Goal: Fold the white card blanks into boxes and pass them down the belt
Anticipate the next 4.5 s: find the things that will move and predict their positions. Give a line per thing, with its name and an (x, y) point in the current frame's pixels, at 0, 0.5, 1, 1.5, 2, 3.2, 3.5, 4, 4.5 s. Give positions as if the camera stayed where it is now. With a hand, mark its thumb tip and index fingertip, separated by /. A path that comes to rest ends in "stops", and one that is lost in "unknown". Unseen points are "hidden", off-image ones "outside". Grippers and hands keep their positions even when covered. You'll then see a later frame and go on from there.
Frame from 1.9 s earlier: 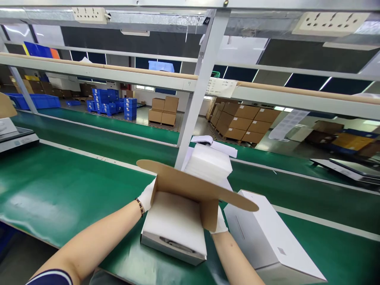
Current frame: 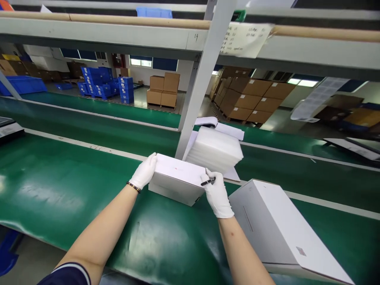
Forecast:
white cardboard box: (178, 179) (170, 227) (167, 215) (169, 214) (167, 222) (177, 229) (177, 230) (220, 222) (254, 216)
black pen: (208, 181) (203, 223) outside (169, 282) (309, 258) (226, 189) (226, 187) (211, 204) (201, 215)
left hand: (157, 158)/(157, 154) (143, 196)/(141, 175) (152, 223)/(151, 194) (151, 221)/(151, 196) (150, 221)/(153, 195) (156, 214)/(168, 200) (156, 215)/(168, 199) unknown

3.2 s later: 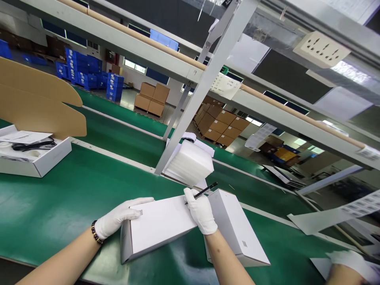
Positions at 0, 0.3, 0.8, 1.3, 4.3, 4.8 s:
white cardboard box: (159, 226) (159, 227) (191, 221) (214, 216) (282, 243) (282, 243)
white cardboard box: (34, 142) (34, 142) (34, 142) (34, 142) (170, 218) (163, 254)
black pen: (202, 192) (201, 191) (187, 206) (176, 217) (218, 208) hidden

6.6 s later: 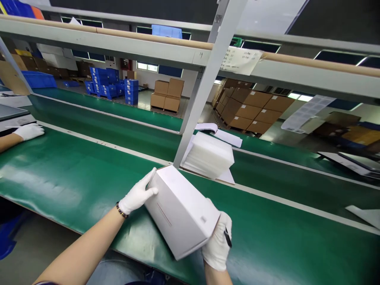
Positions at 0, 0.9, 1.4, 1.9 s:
white cardboard box: (180, 211) (185, 220) (185, 219) (225, 219)
black pen: (227, 237) (235, 192) (233, 191) (186, 239)
left hand: (160, 190)/(155, 170) (158, 219)/(178, 206) (159, 219)/(178, 206) (199, 239)/(202, 211)
right hand: (218, 219)/(208, 217) (212, 184)/(219, 200) (210, 184)/(217, 200) (189, 227)/(183, 215)

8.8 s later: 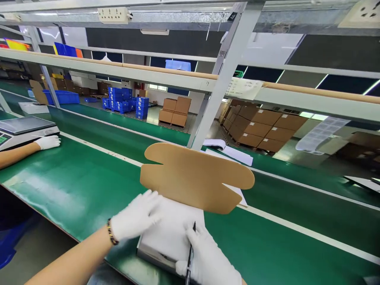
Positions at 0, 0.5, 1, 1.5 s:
white cardboard box: (178, 218) (180, 214) (180, 220) (176, 245)
black pen: (191, 253) (190, 224) (261, 228) (244, 280)
left hand: (158, 215)/(158, 200) (177, 217)/(180, 198) (158, 174)/(163, 168) (159, 222)/(166, 210)
right hand: (184, 263)/(179, 227) (186, 221)/(193, 207) (252, 204)/(236, 211) (223, 249)/(219, 254)

